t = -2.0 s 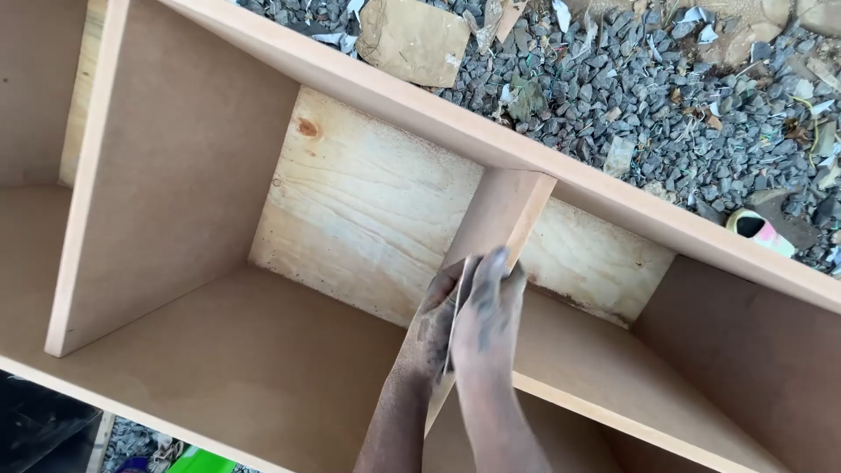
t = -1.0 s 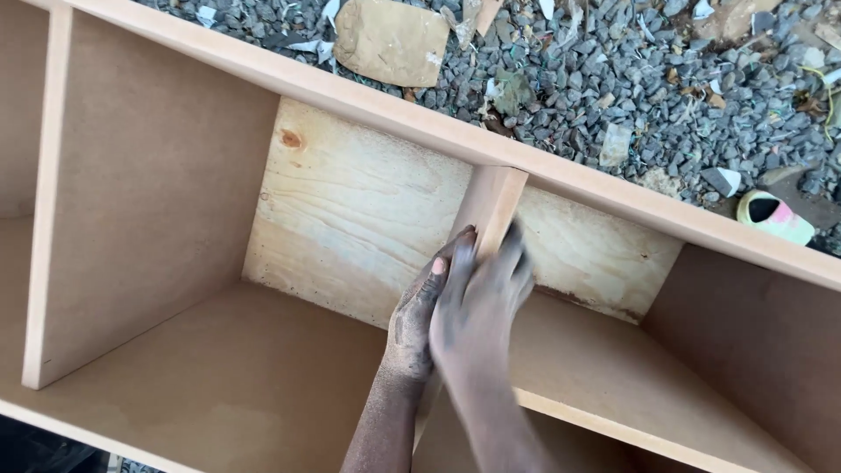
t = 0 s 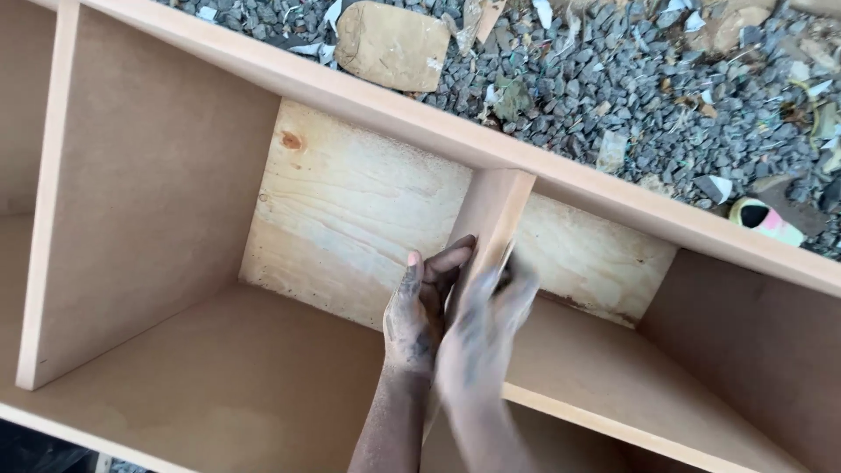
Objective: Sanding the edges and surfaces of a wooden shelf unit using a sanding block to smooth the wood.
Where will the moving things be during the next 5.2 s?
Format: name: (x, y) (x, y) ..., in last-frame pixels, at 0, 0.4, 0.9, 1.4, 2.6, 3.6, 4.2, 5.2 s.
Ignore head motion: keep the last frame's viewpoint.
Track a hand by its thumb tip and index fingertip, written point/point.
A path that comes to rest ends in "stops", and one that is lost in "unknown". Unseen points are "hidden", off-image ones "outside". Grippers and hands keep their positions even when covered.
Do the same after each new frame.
folded gray sandpaper block: (503, 269) (497, 277) (524, 211) (531, 188) (509, 302) (492, 310) (502, 250) (499, 265)
left hand: (414, 256)/(472, 248) (406, 249)/(468, 243) (419, 252)/(473, 255) (415, 253)/(462, 258) (386, 267)/(485, 258) (390, 274)/(479, 250) (408, 283)/(484, 243) (472, 280)/(491, 246)
right hand: (482, 265)/(506, 255) (493, 275)/(505, 271) (490, 226)/(520, 201) (507, 183)/(552, 183) (488, 298)/(490, 287) (461, 304)/(524, 313) (506, 201)/(538, 259) (506, 232)/(551, 238)

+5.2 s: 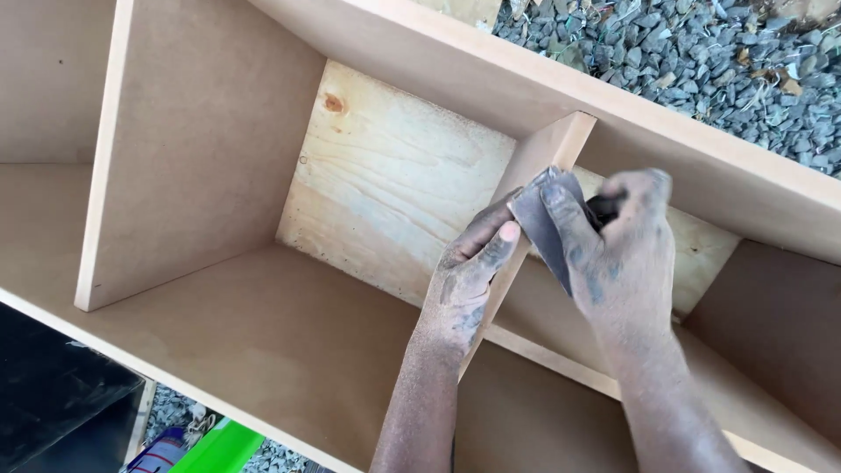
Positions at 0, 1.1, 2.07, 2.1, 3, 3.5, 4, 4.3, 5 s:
folded gray sandpaper block: (544, 223) (600, 240) (541, 243) (528, 270) (571, 202) (589, 146) (544, 290) (524, 259) (528, 243)
left hand: (517, 226)/(539, 197) (497, 244)/(507, 217) (487, 211)/(528, 186) (485, 208)/(528, 187) (490, 211)/(533, 184) (457, 206)/(533, 181) (458, 206)/(531, 187) (455, 203)/(529, 181) (451, 203)/(530, 181)
right hand: (555, 186)/(603, 199) (656, 210)/(642, 202) (545, 208)/(558, 235) (540, 227)/(550, 252) (624, 156)/(575, 167) (598, 130)/(557, 164) (531, 251)/(528, 262) (534, 209)/(534, 244) (552, 198)/(547, 234)

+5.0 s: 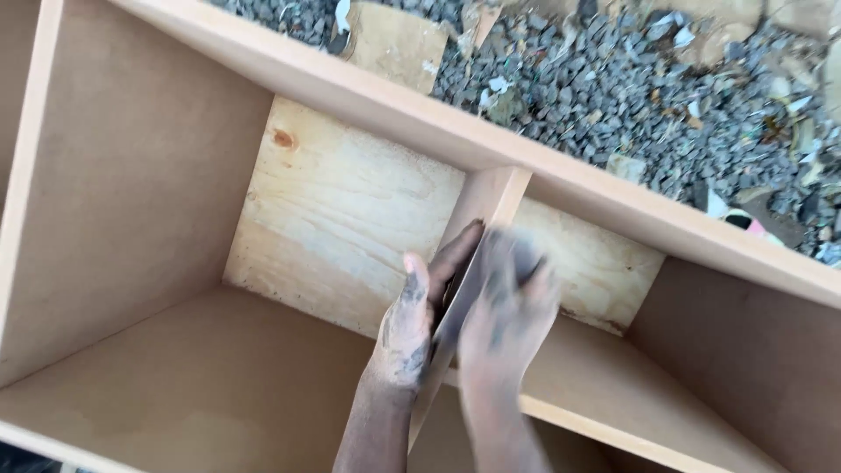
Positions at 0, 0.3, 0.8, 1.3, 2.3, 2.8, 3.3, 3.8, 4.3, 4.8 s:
folded gray sandpaper block: (484, 282) (505, 233) (506, 236) (476, 315) (515, 321) (504, 310) (505, 294) (499, 227) (505, 221) (509, 230)
left hand: (407, 254)/(482, 225) (410, 248)/(482, 220) (401, 248)/(486, 224) (391, 253)/(485, 225) (414, 246)/(483, 225) (409, 249)/(488, 229) (406, 253)/(485, 231) (415, 229)/(479, 216) (413, 237)/(490, 218) (411, 250)/(481, 225)
right hand: (504, 240)/(501, 272) (523, 192)/(525, 226) (520, 182)/(517, 202) (520, 173)/(534, 195) (480, 290)/(505, 303) (473, 301)/(487, 309) (486, 283)/(507, 302) (526, 189)/(542, 220) (533, 176)/(539, 205) (528, 177)/(541, 218)

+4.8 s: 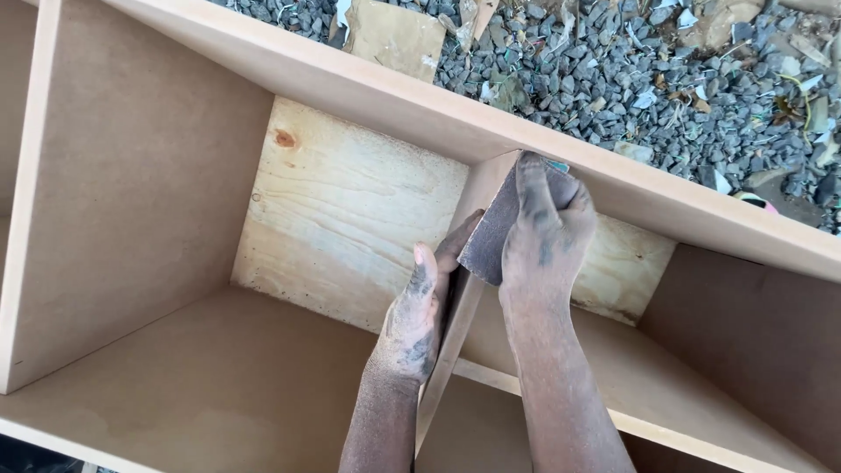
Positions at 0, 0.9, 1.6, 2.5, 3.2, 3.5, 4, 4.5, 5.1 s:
folded gray sandpaper block: (507, 221) (470, 240) (428, 396) (486, 253) (474, 242) (499, 183) (490, 239) (451, 298) (484, 239)
left hand: (409, 244)/(480, 217) (472, 261)/(477, 234) (412, 409)/(426, 356) (494, 264)/(466, 226) (488, 257)/(445, 219) (529, 195)/(465, 154) (510, 250)/(464, 196) (462, 310)/(454, 269) (516, 237)/(476, 208)
right hand: (525, 167)/(539, 207) (467, 247)/(506, 213) (494, 309)/(492, 281) (507, 308)/(501, 275) (508, 307)/(501, 279) (504, 305)/(503, 284) (505, 311)/(506, 284) (502, 306)/(499, 289) (496, 306)/(500, 283)

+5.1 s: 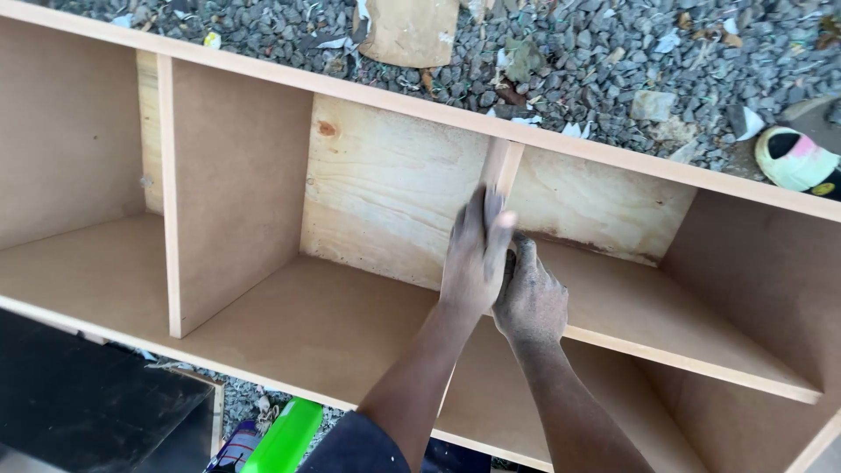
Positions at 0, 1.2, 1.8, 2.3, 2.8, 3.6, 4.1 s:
folded gray sandpaper block: (491, 210) (489, 204) (486, 202) (494, 176) (491, 192) (499, 182) (473, 286)
left hand: (510, 210)/(487, 185) (499, 180)/(485, 199) (496, 176)/(476, 201) (510, 154)/(486, 175) (503, 164)/(487, 185) (517, 157)/(497, 165) (492, 280)/(463, 277)

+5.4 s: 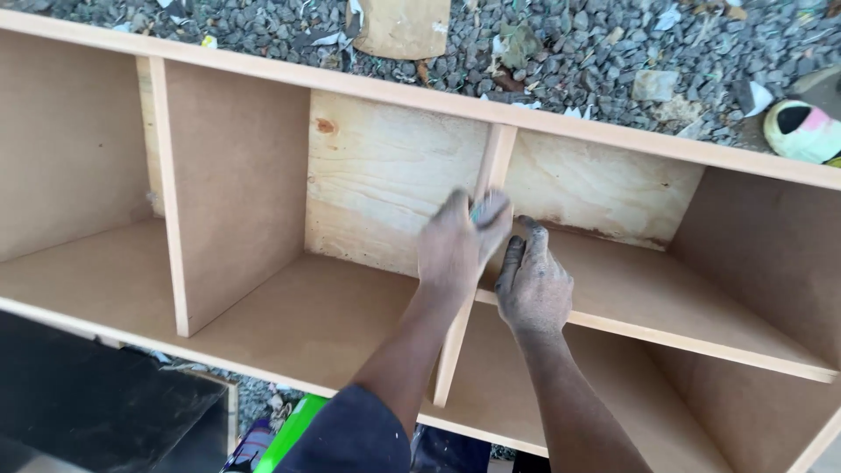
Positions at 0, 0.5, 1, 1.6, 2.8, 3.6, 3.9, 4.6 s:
folded gray sandpaper block: (489, 215) (469, 234) (493, 159) (491, 159) (456, 265) (487, 175) (480, 239) (500, 162)
left hand: (515, 207)/(469, 220) (486, 209)/(478, 222) (511, 137)/(495, 151) (513, 138)/(494, 157) (479, 253)/(462, 266) (507, 152)/(491, 173) (508, 227)/(480, 247) (521, 163)/(486, 174)

